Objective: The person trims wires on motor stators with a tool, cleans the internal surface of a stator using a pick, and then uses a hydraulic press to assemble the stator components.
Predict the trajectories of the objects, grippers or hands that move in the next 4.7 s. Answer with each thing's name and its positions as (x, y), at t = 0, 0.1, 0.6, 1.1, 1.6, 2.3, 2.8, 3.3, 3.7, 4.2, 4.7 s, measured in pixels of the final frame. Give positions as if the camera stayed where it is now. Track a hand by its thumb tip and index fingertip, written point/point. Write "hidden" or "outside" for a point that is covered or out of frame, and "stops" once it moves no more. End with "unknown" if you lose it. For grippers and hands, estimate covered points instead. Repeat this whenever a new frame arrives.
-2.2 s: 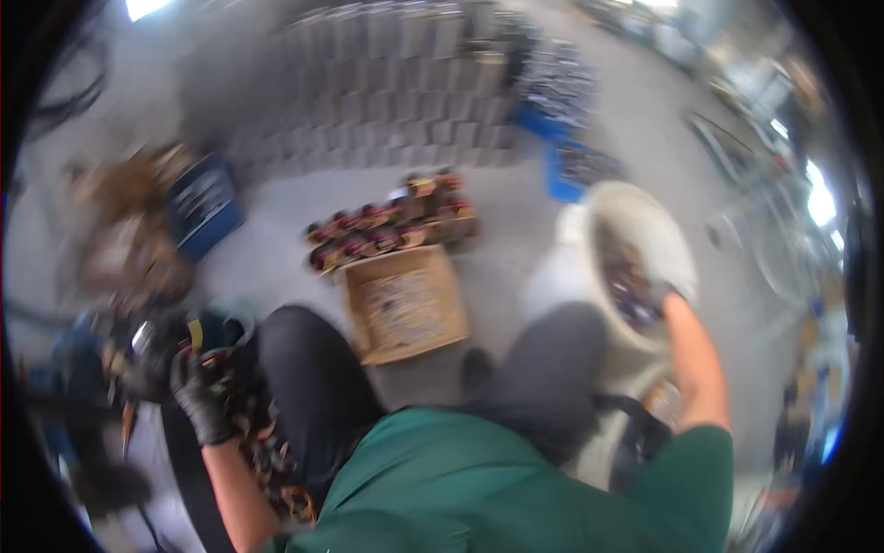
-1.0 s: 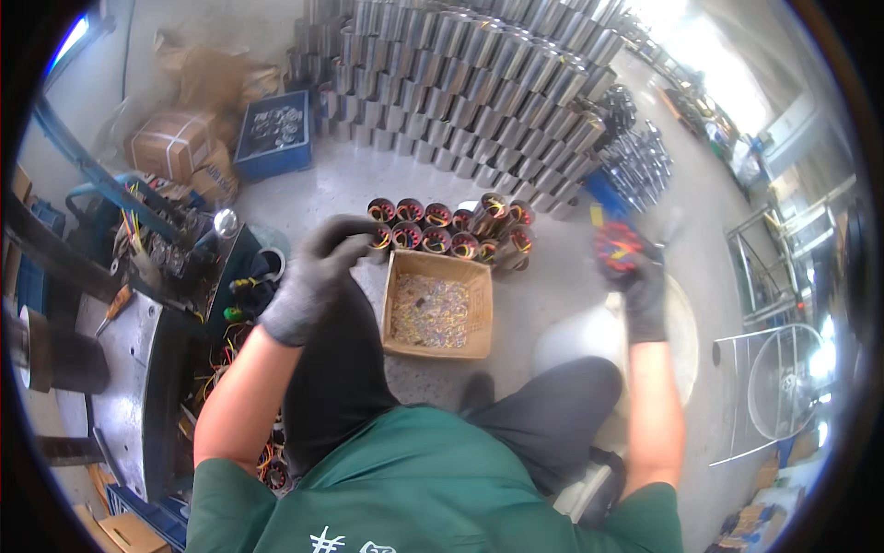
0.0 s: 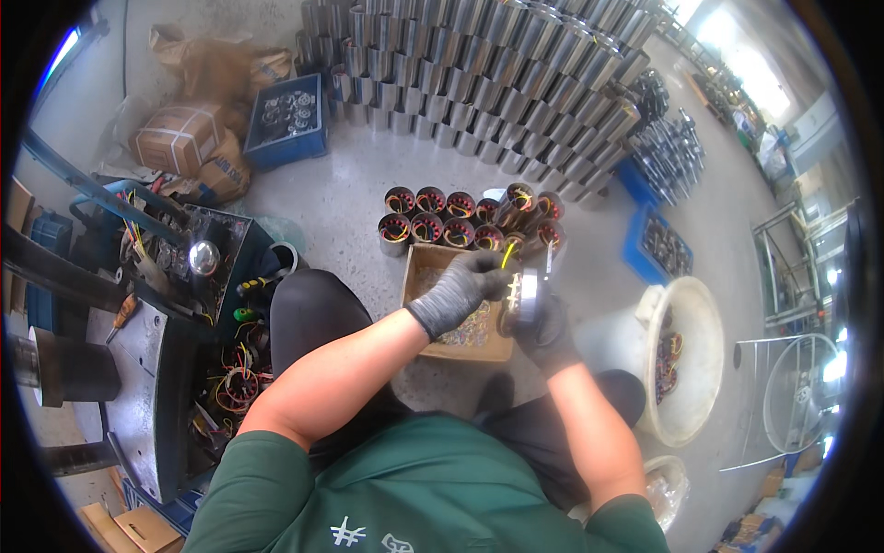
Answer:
wound motor stator with colored wires: (522, 296) (522, 293) (539, 257) (510, 283) (451, 285) (451, 286) (457, 300) (455, 327) (456, 309) (457, 303) (450, 304)
metal scissors: (547, 274) (545, 274) (572, 288) (537, 277) (517, 282) (491, 295) (495, 302) (492, 302) (494, 305) (497, 298) (490, 301)
left hand: (509, 275)/(517, 266) (507, 267)/(512, 263) (457, 236)/(461, 233) (495, 259)/(502, 262) (468, 254)/(474, 256) (462, 262)/(465, 257) (465, 277)/(472, 270) (476, 290)/(479, 289) (473, 284)/(467, 283) stops
right hand: (533, 288)/(520, 282) (533, 289)/(520, 285) (569, 281)/(553, 275) (529, 288)/(505, 281) (506, 296)/(500, 290) (476, 312)/(476, 304) (485, 308)/(477, 308) (486, 311)/(478, 309) (483, 315)/(476, 314) (489, 312)/(482, 315) (479, 317)/(475, 320)

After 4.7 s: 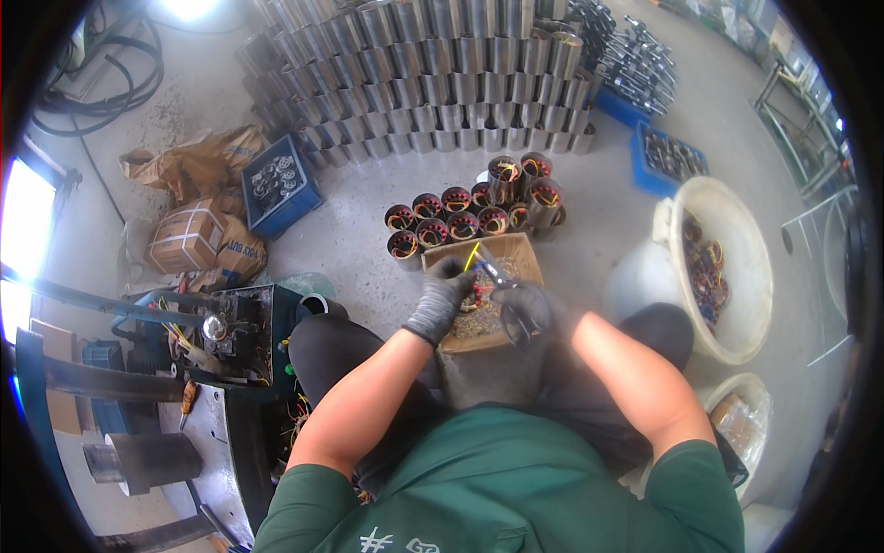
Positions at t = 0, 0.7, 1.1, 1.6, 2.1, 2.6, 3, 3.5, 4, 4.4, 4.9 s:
wound motor stator with colored wires: (468, 296) (474, 315) (474, 296) (461, 281) (467, 293) (278, 289) (310, 437) (298, 474) (298, 474) hidden hidden
wound motor stator with colored wires: hidden hidden hidden hidden hidden hidden hidden hidden (733, 205) (620, 193) (528, 250)
metal scissors: (500, 279) (512, 277) (501, 287) (499, 285) (515, 268) (643, 172) (691, 180) (731, 189) (754, 196) (678, 164) (585, 234)
left hand: (475, 271)/(472, 269) (481, 280)/(485, 270) (474, 275)/(476, 269) (466, 272)/(465, 256) (459, 264)/(457, 253) (239, 321)/(227, 301) (270, 427)/(266, 419) (320, 437)/(315, 436) (349, 496)/(336, 464) (358, 341)/(365, 328) (501, 272)/(502, 249)
right hand: (494, 299)/(493, 302) (499, 284)/(501, 293) (491, 294)/(498, 309) (491, 291)/(488, 293) (507, 270)/(503, 279) (636, 172)/(632, 167) (695, 216)/(698, 210) (696, 214)/(695, 210) (737, 194)/(735, 188) (645, 199)/(650, 179) (544, 243)/(563, 229)

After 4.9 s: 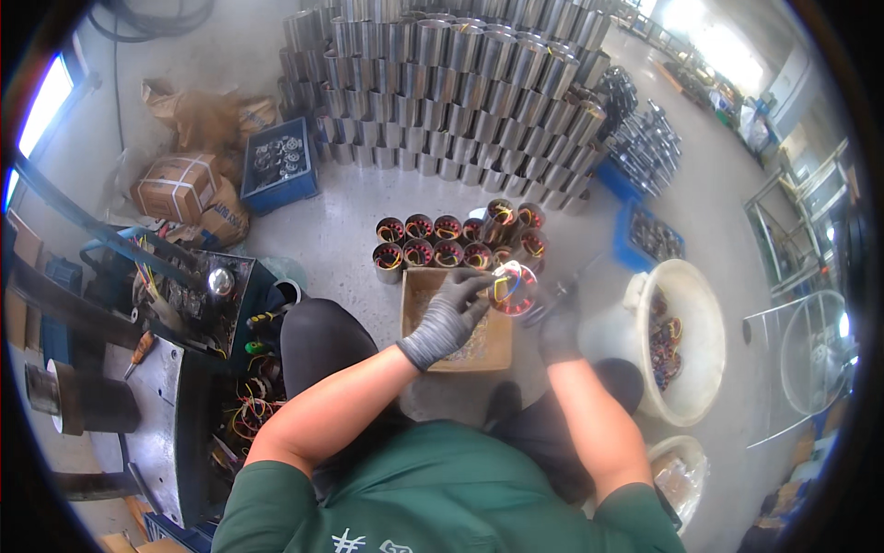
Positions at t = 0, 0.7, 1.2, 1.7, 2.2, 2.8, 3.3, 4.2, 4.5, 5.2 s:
wound motor stator with colored wires: (512, 289) (480, 310) (480, 311) (477, 318) (437, 312) (444, 328) (444, 330) (258, 285) (257, 420) (274, 456)
metal scissors: (566, 286) (515, 309) (518, 310) (512, 311) (483, 319) (478, 320) (477, 326) (689, 282) hidden hidden
left hand: (484, 303)/(491, 282) (471, 272)/(472, 277) (469, 309)/(468, 286) (473, 298)/(480, 299) (451, 291)/(456, 293) (457, 308)/(456, 301) (459, 314)/(460, 306) (224, 315)/(215, 301) (221, 393)/(224, 387) (255, 455)/(248, 446)
right hand: (529, 286)/(548, 278) (490, 309)/(509, 295) (489, 306)/(504, 301) (482, 313)/(498, 304) (474, 330)/(472, 319) (470, 330)/(467, 337) (474, 334)/(470, 340) (674, 270)/(671, 268) (654, 308)/(657, 300) (686, 260)/(683, 259)

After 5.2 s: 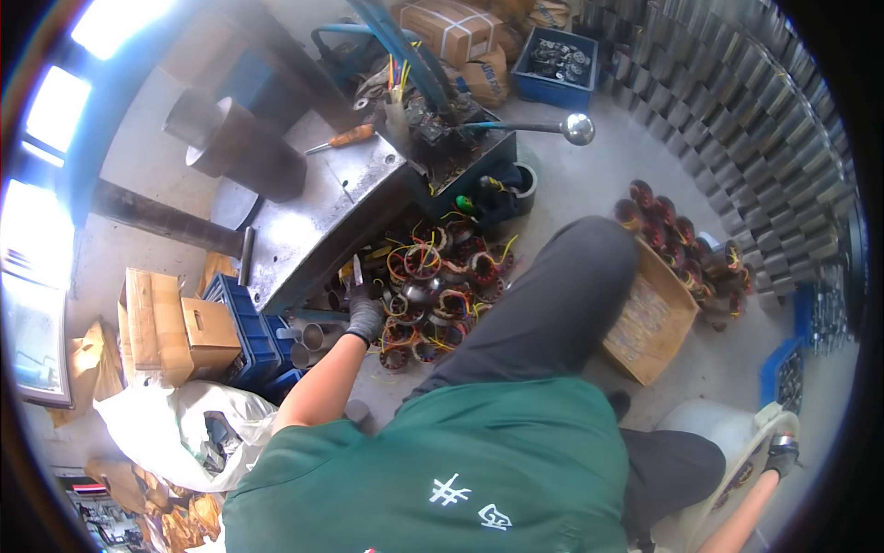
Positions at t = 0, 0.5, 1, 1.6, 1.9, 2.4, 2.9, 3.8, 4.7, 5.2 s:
wound motor stator with colored wires: hidden (767, 368) (687, 346) (698, 348) (677, 348) (678, 340) (645, 296) (630, 312) (618, 306) (627, 309)
metal scissors: hidden hidden (730, 337) (731, 352) (719, 335) (707, 342) (682, 333) (668, 337) (650, 332) (646, 334)
left hand: (379, 291)/(380, 280) (587, 249)/(601, 237) (683, 340)/(698, 316) (683, 328)/(699, 321) (678, 325)/(688, 313) (695, 318)/(695, 321) (670, 286)/(666, 286) (648, 308)/(654, 300) (638, 304)/(639, 300) (645, 300)/(643, 297)
right hand: (794, 431)/(793, 427) (787, 377)/(784, 361) (703, 344)/(710, 330) (698, 338)/(702, 327) (688, 341)/(690, 335) (693, 339)/(684, 336) (669, 335)/(671, 325) (661, 349)/(656, 344) (637, 342)/(635, 335) (650, 333)/(638, 330)

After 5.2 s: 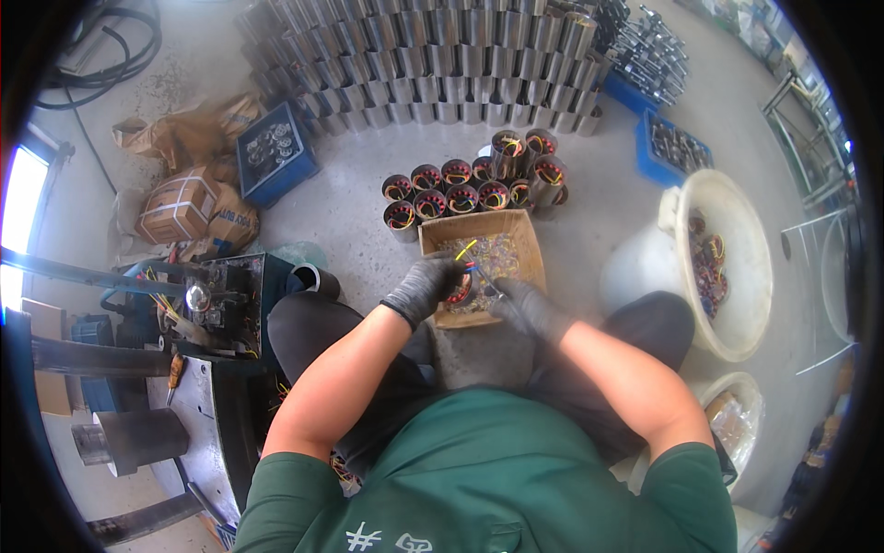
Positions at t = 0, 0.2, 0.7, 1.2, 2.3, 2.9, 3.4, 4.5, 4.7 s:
wound motor stator with colored wires: (457, 288) (453, 285) (452, 285) (464, 287) (443, 275) (401, 285) (414, 274) (366, 297) (313, 312)
metal scissors: (492, 286) (488, 281) (489, 279) (491, 281) (509, 293) hidden hidden hidden hidden
left hand: (463, 266)/(461, 264) (458, 253)/(458, 256) (468, 256)/(468, 253) (475, 267)/(473, 261) (447, 239)/(452, 238) (399, 242)/(408, 233) (408, 240)/(415, 230) (347, 293)/(338, 266) (271, 330)/(263, 309)
right hand: (493, 283)/(484, 290) (489, 294)/(483, 298) (487, 296)/(480, 292) (485, 299)/(483, 296) (505, 308)/(513, 293) (527, 308)/(523, 299) (530, 312)/(533, 307) (377, 235)/(374, 248) (327, 254)/(314, 268)

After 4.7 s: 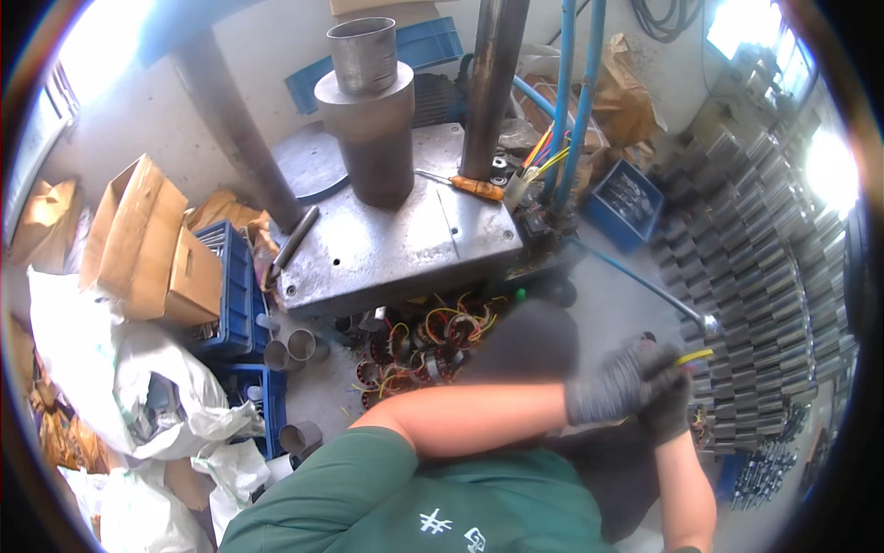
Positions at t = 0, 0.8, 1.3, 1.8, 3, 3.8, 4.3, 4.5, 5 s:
wound motor stator with colored wires: (649, 376) (574, 322) (556, 315) (558, 331) (513, 333) (510, 370) (506, 268) (460, 240) (459, 241)
left hand: (675, 376)/(684, 363) (621, 267)/(639, 241) (575, 249)/(587, 227) (584, 283)/(593, 265) (426, 433)/(419, 420) (462, 389)/(465, 370) (517, 279)/(513, 230) (478, 263)/(437, 198) (428, 246)/(432, 225)
right hand: (671, 363)/(650, 348) (615, 284)/(554, 264) (576, 274)/(535, 283) (583, 296)/(539, 303) (539, 300)/(497, 310) (536, 377)/(520, 357) (508, 306)/(539, 224) (485, 240)/(473, 208) (467, 251)/(455, 217)

